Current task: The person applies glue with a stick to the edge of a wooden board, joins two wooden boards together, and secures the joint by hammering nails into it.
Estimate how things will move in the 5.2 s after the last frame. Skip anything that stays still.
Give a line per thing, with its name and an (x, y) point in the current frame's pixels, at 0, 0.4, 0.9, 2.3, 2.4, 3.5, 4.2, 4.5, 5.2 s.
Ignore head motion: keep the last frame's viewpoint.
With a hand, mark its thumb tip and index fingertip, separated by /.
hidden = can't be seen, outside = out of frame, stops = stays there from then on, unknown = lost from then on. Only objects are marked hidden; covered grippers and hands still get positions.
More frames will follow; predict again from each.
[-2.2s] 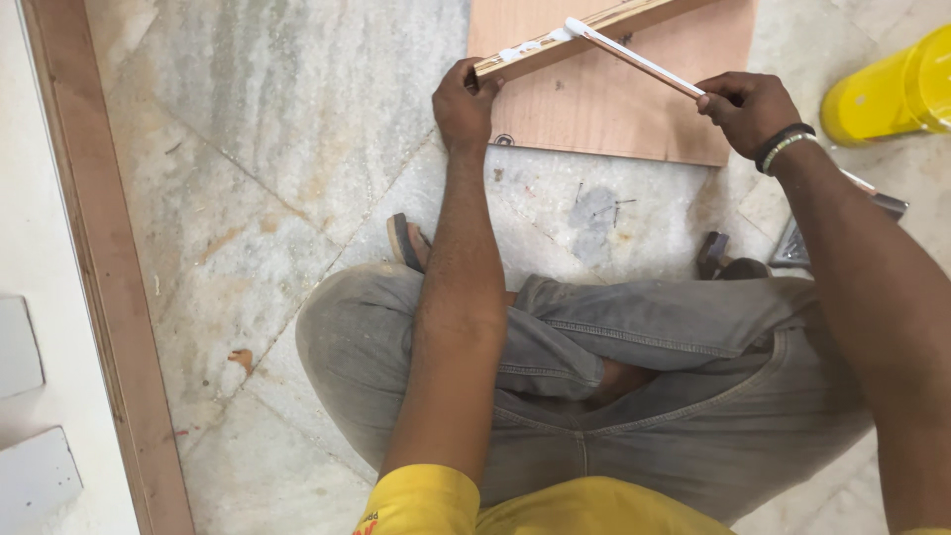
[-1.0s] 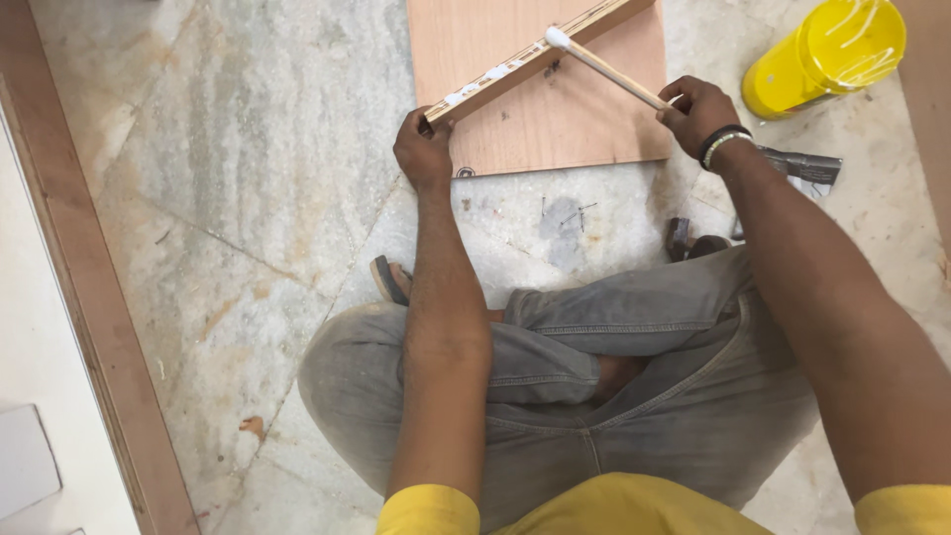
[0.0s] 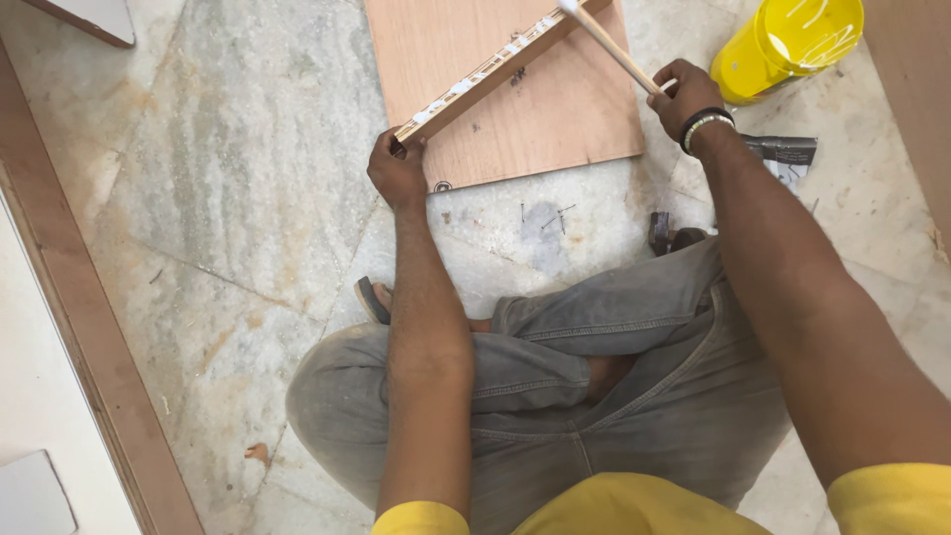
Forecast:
wooden glue stick: (657, 92) (664, 86) (672, 82) (653, 102) (645, 100) (641, 96) (665, 83) (672, 77) (667, 85)
left hand: (422, 139)/(404, 130) (421, 140)/(404, 132) (421, 141)/(404, 132) (422, 142)/(404, 133) (421, 142)/(404, 132) (420, 143)/(403, 134) (420, 141)/(404, 133) (420, 141)/(405, 133) (435, 115)/(424, 115)
right hand: (651, 98)/(659, 85) (659, 95)/(669, 83) (666, 92)/(679, 79) (657, 86)/(638, 100) (651, 91)/(633, 103) (648, 104)/(636, 114) (670, 74)/(660, 86) (678, 69)/(668, 82) (658, 49)/(648, 58)

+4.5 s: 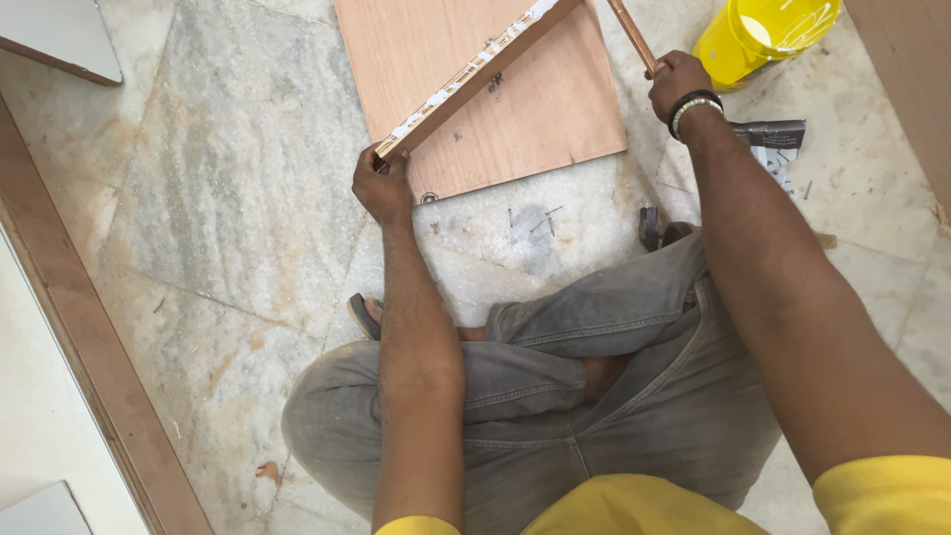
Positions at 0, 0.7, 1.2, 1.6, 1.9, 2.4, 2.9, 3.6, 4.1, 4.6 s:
narrow plywood board: (483, 70) (488, 59) outside outside outside outside outside outside outside outside
wooden glue stick: (654, 71) (650, 80) (670, 4) outside outside outside outside (653, 6) (632, 18) (619, 22)
left hand: (403, 152)/(387, 145) (414, 127)/(403, 128) (450, 77)/(448, 63) (470, 67)/(463, 51) (470, 67)/(457, 45) (441, 63)/(421, 38) (429, 54)/(404, 25) (473, 59)/(448, 28) (460, 54)/(431, 25) (452, 55)/(420, 24)
right hand: (660, 63)/(651, 76) (638, 44)/(629, 54) outside outside outside outside outside (653, 1)/(650, 14) (627, 11)/(624, 22) (614, 14)/(612, 25)

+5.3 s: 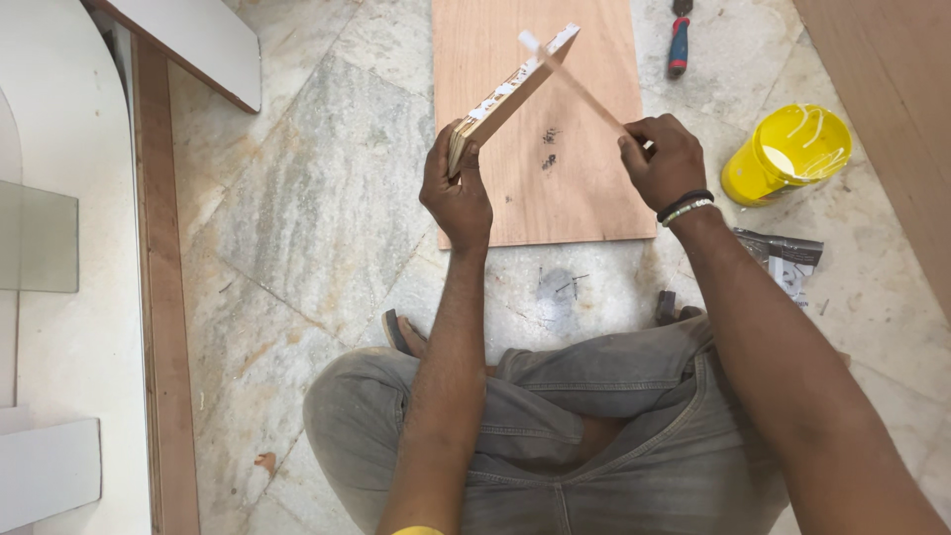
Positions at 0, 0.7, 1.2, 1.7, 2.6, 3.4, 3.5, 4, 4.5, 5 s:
narrow plywood board: (516, 95) (518, 99) (486, 86) (496, 98) (492, 101) (492, 109) (493, 107) (499, 105) (530, 117) (528, 106)
wooden glue stick: (632, 140) (600, 154) (585, 168) (581, 157) (558, 180) (594, 151) (593, 152) (584, 156) (569, 175) (567, 193)
left hand: (474, 144)/(454, 124) (484, 144)/(463, 124) (442, 138)/(420, 120) (462, 142)/(442, 124) (459, 141)/(437, 124) (468, 140)/(448, 119) (468, 140)/(452, 115) (464, 140)/(456, 108) (528, 156)/(530, 107) (525, 157)/(532, 107)
right hand: (622, 143)/(627, 135) (596, 150)/(599, 149) (574, 167)/(578, 157) (578, 158)/(582, 157) (555, 181)/(557, 174) (591, 150)/(593, 156) (589, 151)/(592, 158) (582, 147)/(572, 158) (571, 146)/(551, 161) (557, 150)/(546, 167)

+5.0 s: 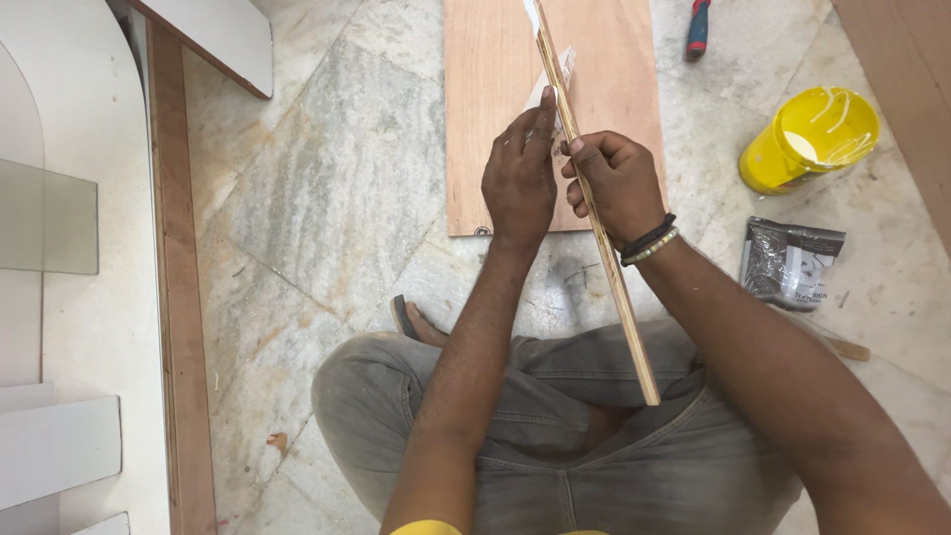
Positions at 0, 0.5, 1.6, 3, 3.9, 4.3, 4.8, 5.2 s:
narrow plywood board: (547, 92) (528, 94) (519, 107) (512, 108) (512, 110) (511, 111) (514, 108) (496, 125)
wooden glue stick: (585, 181) (615, 160) (554, 188) (584, 208) (600, 197) (602, 198) (562, 210) (596, 190)
left hand: (543, 145)/(551, 93) (511, 127)/(488, 91) (485, 153)/(464, 114) (478, 147)/(455, 116) (475, 147)/(450, 115) (479, 154)/(455, 118) (480, 154)/(458, 117) (452, 147)/(410, 137)
right hand: (576, 137)/(564, 155) (610, 115)/(598, 128) (539, 166)/(545, 175) (559, 173)/(570, 183) (595, 158)/(584, 156) (595, 156)/(580, 158) (558, 171)/(543, 172) (597, 149)/(573, 158)

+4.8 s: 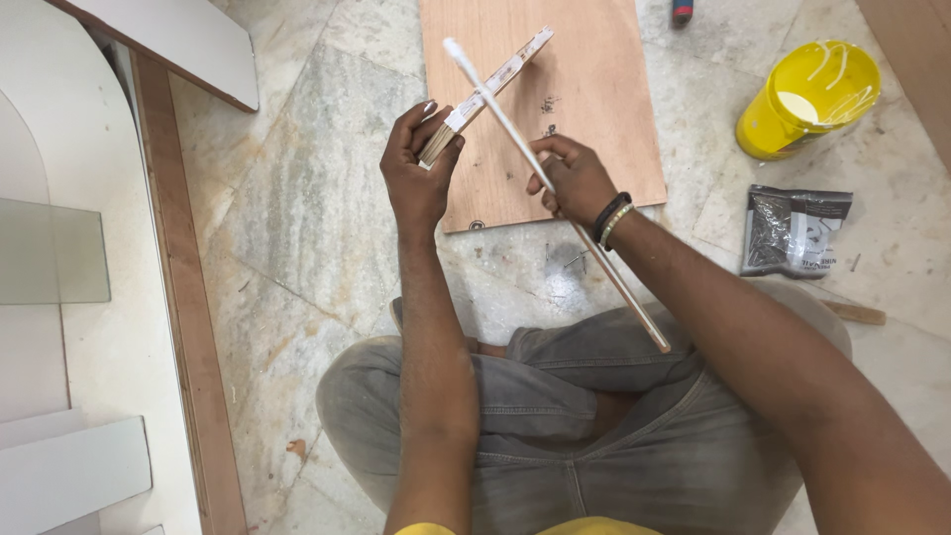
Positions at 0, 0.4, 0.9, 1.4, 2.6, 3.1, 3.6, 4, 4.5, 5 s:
narrow plywood board: (490, 89) (475, 108) (544, 119) (544, 121) (542, 140) (526, 145) (517, 156) (532, 181) (544, 202) (539, 238)
wooden glue stick: (553, 190) (588, 166) (588, 180) (595, 160) (696, 167) outside (883, 132) stops
left hand: (460, 141)/(432, 105) (429, 137)/(387, 131) (469, 142)/(424, 140) (472, 141)/(428, 129) (446, 168)/(417, 137) (427, 175)/(408, 155) (397, 191)/(399, 180) (372, 207)/(416, 209) (383, 218)/(423, 217) (390, 221)/(413, 228)
right hand: (545, 149)/(530, 151) (585, 122)/(561, 133) (589, 140)/(568, 153) (589, 132)/(578, 139) (678, 100)/(663, 105) outside (654, 128)/(682, 109) (654, 168)/(672, 126) (669, 186)/(677, 166) (671, 241)/(665, 229)

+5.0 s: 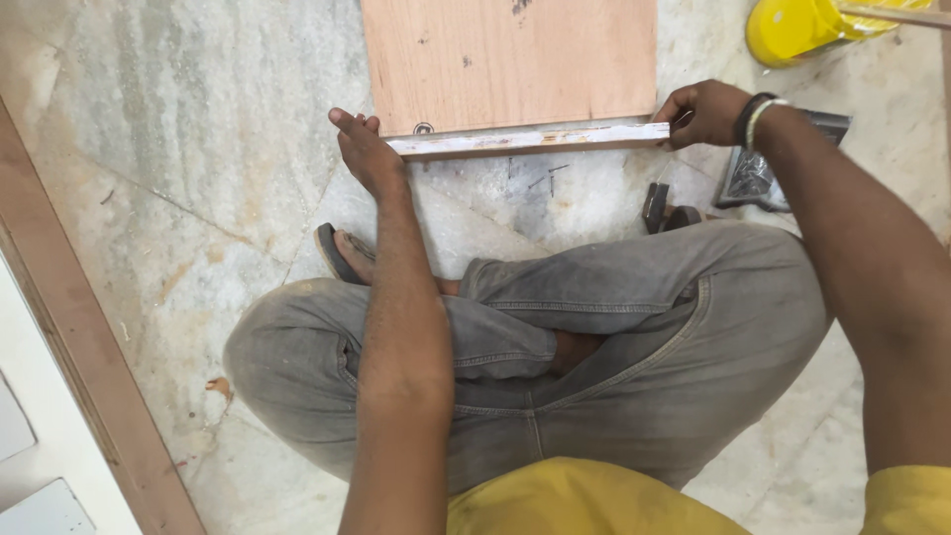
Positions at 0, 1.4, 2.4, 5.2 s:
narrow plywood board: (526, 143) (539, 148) (539, 148) (515, 79)
large plywood panel: (510, 48) outside (522, 83) (509, 59)
left hand: (332, 114)/(359, 117) (364, 73)/(356, 112) (396, 167)/(366, 118) (379, 83)/(362, 75)
right hand: (668, 146)/(662, 131) (665, 73)/(670, 82) (658, 97)/(659, 100) (650, 38)/(657, 47)

